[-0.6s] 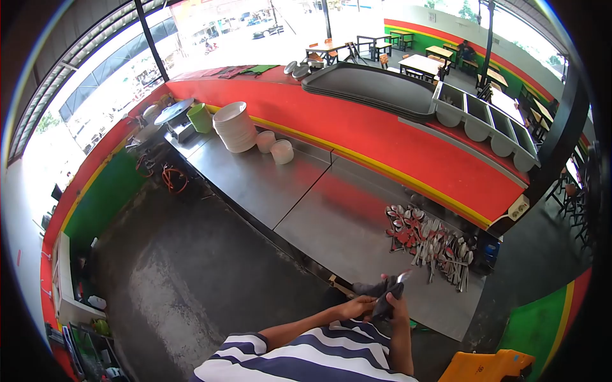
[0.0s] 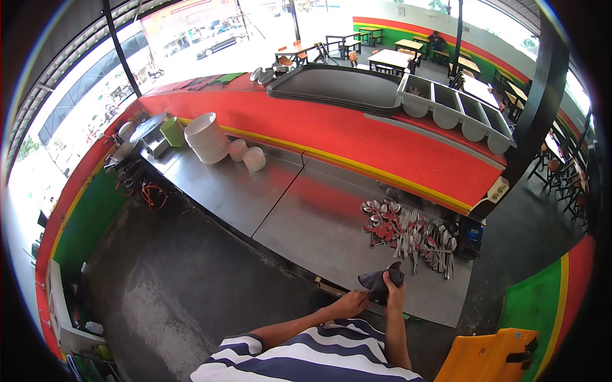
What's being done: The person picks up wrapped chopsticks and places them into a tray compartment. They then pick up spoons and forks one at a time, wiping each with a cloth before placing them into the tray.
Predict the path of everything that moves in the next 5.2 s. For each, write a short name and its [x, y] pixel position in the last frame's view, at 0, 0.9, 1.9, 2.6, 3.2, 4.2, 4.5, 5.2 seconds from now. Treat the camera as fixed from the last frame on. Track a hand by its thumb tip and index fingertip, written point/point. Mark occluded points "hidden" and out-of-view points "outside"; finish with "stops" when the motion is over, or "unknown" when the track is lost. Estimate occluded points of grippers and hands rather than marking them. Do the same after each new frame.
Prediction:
dark grey cloth: [381, 282] [410, 270] [383, 251] [383, 251] [383, 251] [383, 251] [383, 251] [392, 260]
metal spoon: [382, 281] [381, 271] [445, 142] [445, 87] [442, 96] hidden hidden hidden
left hand: [369, 300]/[369, 296] [370, 282]/[363, 294] [433, 159]/[430, 160] [447, 100]/[443, 100] [446, 103]/[442, 100] [444, 104]/[441, 105] [441, 104]/[441, 102] [374, 238]/[369, 241]
right hand: [385, 273]/[387, 270] [415, 260]/[418, 262] [439, 157]/[438, 157] [448, 98]/[447, 98] [446, 104]/[448, 108] [446, 95]/[446, 95] [449, 108]/[450, 104] [386, 274]/[402, 260]

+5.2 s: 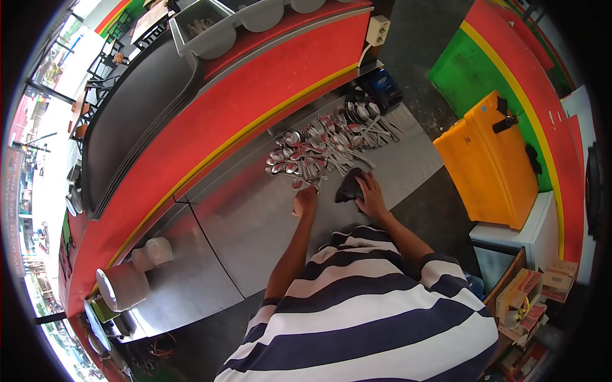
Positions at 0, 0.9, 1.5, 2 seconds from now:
dark grey cloth: [350, 186] [302, 219] [282, 193] [286, 181]
metal spoon: [301, 188] [302, 232] [291, 217] [295, 206]
left hand: [313, 187]/[311, 191] [307, 232]/[307, 232] [294, 231]/[297, 230] [298, 220]/[304, 220]
right hand: [357, 200]/[358, 177] [300, 224]/[303, 218] [280, 194]/[288, 193] [283, 179]/[293, 173]

